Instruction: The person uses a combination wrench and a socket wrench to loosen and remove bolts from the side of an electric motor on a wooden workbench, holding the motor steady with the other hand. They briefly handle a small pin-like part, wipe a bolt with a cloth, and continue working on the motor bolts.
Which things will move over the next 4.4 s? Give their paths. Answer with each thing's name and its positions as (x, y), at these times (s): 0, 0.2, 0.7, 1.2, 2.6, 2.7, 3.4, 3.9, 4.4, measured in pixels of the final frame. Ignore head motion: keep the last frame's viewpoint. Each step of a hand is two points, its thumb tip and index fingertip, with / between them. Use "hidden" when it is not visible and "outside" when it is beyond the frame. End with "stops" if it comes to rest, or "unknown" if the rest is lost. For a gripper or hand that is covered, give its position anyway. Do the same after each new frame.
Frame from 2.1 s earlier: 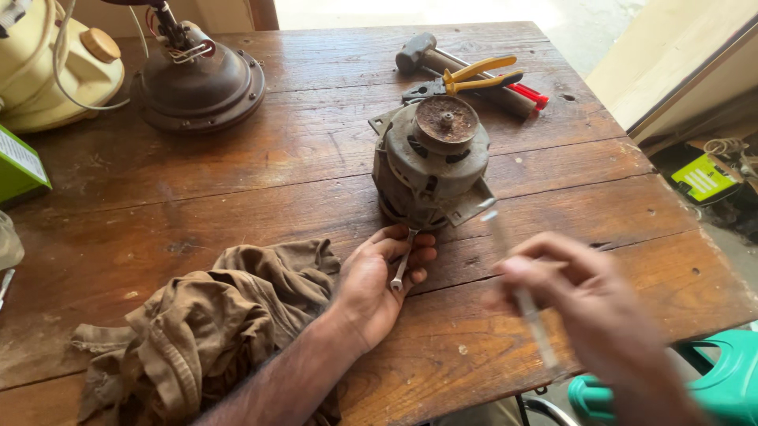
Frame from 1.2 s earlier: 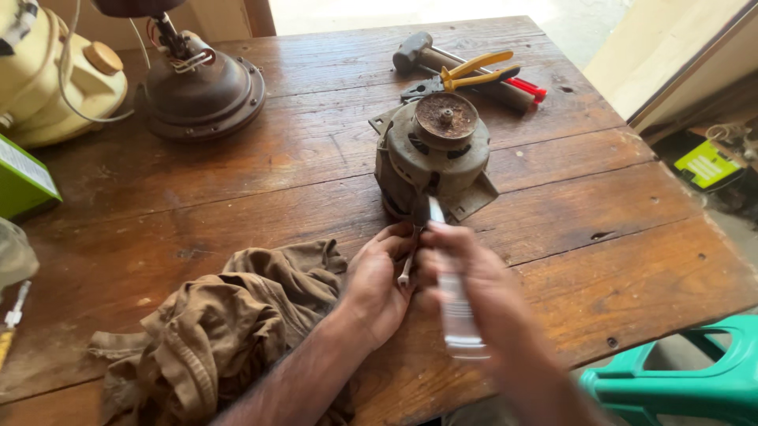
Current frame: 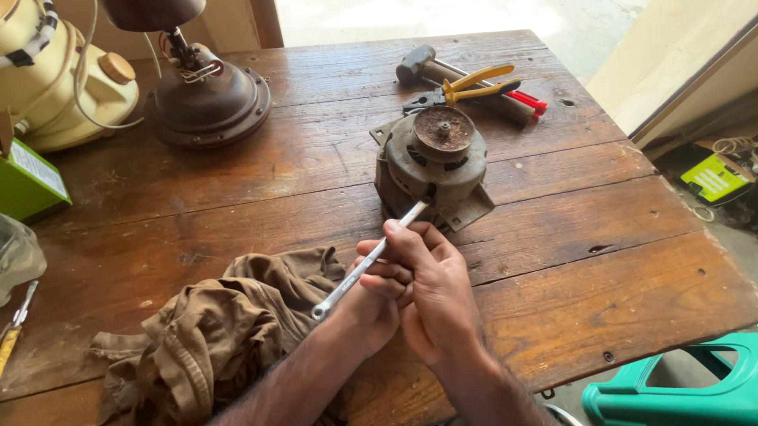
long silver ring spanner: (371, 259) (367, 253) (509, 250) (437, 306) (518, 239) (516, 239) (408, 289) (392, 274) (400, 280)
left hand: (393, 244)/(397, 251) (392, 241)/(395, 247) (409, 246)/(422, 232) (405, 247)/(421, 234) (410, 250)/(421, 235) (409, 250)/(422, 235) (402, 241)/(418, 237) (397, 246)/(415, 241) (413, 258)/(421, 241)
right hand: (401, 220)/(394, 231) (404, 213)/(393, 222) (495, 232)/(463, 227) (444, 264)/(429, 278) (505, 227)/(483, 227) (500, 215)/(476, 222) (423, 254)/(401, 245) (418, 241)/(403, 241) (419, 249)/(408, 239)

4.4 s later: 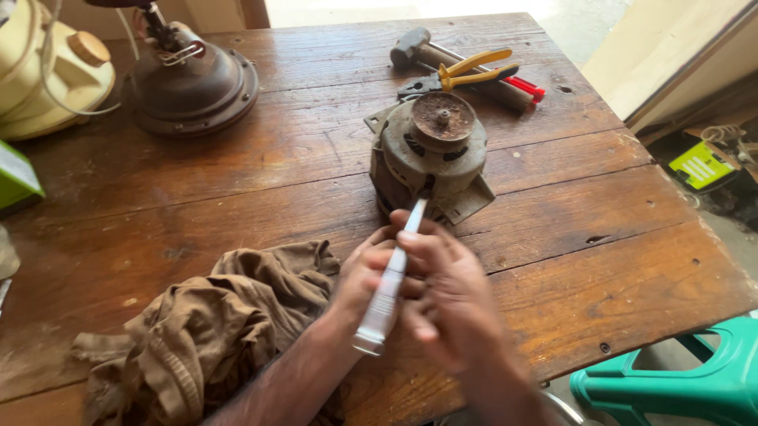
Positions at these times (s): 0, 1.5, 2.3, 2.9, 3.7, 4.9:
long silver ring spanner: (396, 271) (365, 251) (411, 273) (355, 241) (516, 223) (455, 284)
small open-ended wrench: hidden hidden (402, 275) (404, 267) (407, 257) (408, 257)
left hand: (408, 248)/(416, 231) (394, 227)/(407, 233) (405, 233)/(423, 222) (393, 229)/(404, 233) (405, 239)/(417, 226) (408, 244)/(421, 224)
right hand: (416, 240)/(404, 229) (403, 220)/(387, 231) (427, 232)/(414, 237) (405, 212)/(385, 218) (520, 215)/(487, 213) (465, 269)/(423, 268)

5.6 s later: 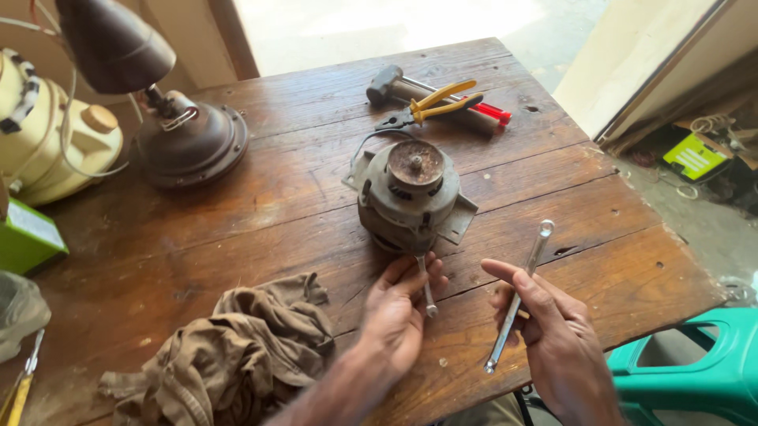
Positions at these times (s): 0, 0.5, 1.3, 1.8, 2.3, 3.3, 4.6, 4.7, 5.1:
long silver ring spanner: (519, 296) (445, 331) (430, 317) (520, 252) (497, 286) (527, 272) (440, 322) (436, 316) (414, 309)
left hand: (423, 271)/(418, 255) (436, 294)/(426, 266) (432, 287)/(431, 268) (441, 295)/(426, 262) (431, 287)/(425, 264) (431, 285)/(425, 265) (425, 283)/(423, 265) stops
right hand: (526, 280)/(489, 271) (453, 295)/(426, 306) (443, 269)/(410, 281) (522, 253)/(518, 255) (501, 272)/(481, 285) (523, 252)/(503, 232) (449, 255)/(436, 266) (447, 253)/(436, 264) (436, 263)/(420, 266)

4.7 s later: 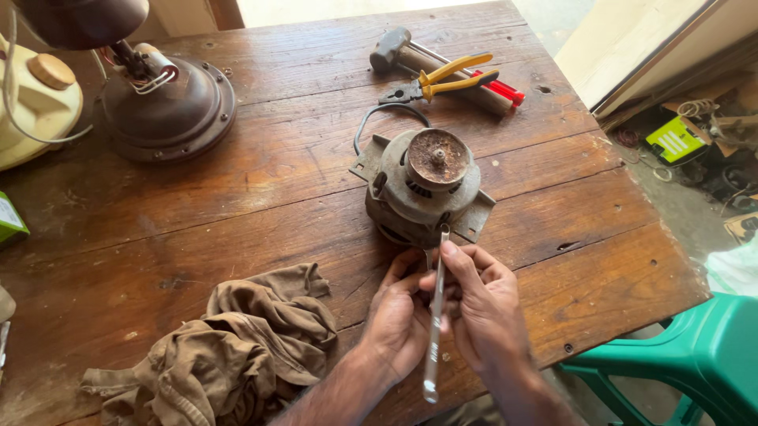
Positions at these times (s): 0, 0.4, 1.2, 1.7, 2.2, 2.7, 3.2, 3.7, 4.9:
long silver ring spanner: (438, 310) (416, 301) (489, 231) (461, 236) (461, 233) (461, 228) (457, 225) (454, 227) (450, 236)
small open-ended wrench: (430, 275) (430, 277) (431, 281) (431, 282) (431, 283) (432, 283) (430, 283) (430, 285) (429, 290)
right hand: (453, 247)/(440, 257) (441, 256)/(423, 256) (460, 242)/(465, 237) (444, 235)/(451, 228) (443, 235)/(451, 230) (444, 234)/(452, 232) (444, 232)/(451, 230) (445, 233)/(451, 231) (441, 237)/(449, 236)

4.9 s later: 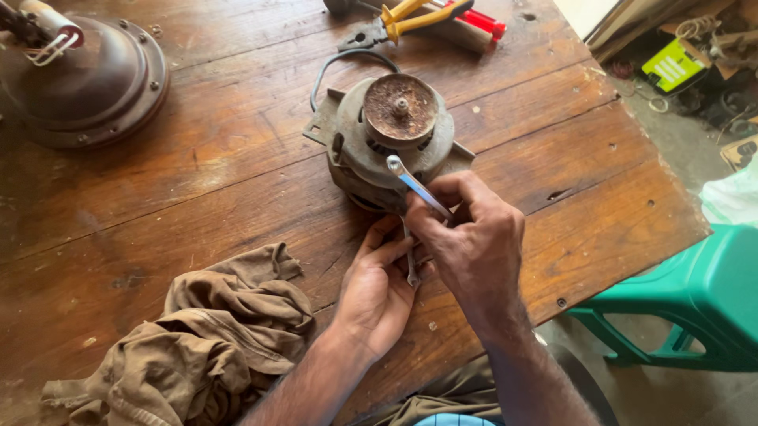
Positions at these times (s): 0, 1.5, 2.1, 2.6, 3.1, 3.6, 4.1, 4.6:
long silver ring spanner: (426, 194) (456, 197) hidden hidden hidden (528, 224) (444, 275) (387, 271)
right hand: (416, 196)/(426, 194) (443, 184)/(445, 179) unknown

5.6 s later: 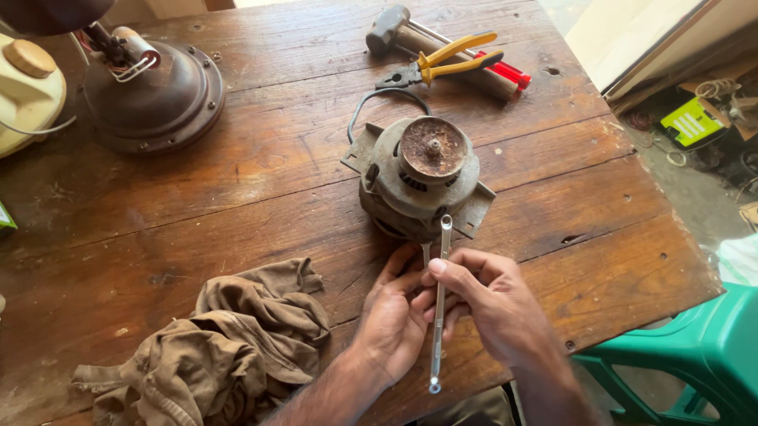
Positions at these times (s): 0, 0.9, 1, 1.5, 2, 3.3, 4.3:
long silver ring spanner: (441, 303) (408, 304) (430, 312) (496, 243) (456, 233) (447, 234) (450, 233)
left hand: (422, 264)/(416, 241) (414, 254)/(431, 248) (417, 260)/(432, 249) (423, 265)/(421, 240) stops
right hand: (442, 267)/(430, 281) (430, 259)/(417, 273) (438, 263)/(426, 272) (477, 249)/(479, 242) (441, 230)/(455, 216) (437, 235)/(448, 225) (438, 231)/(447, 223)

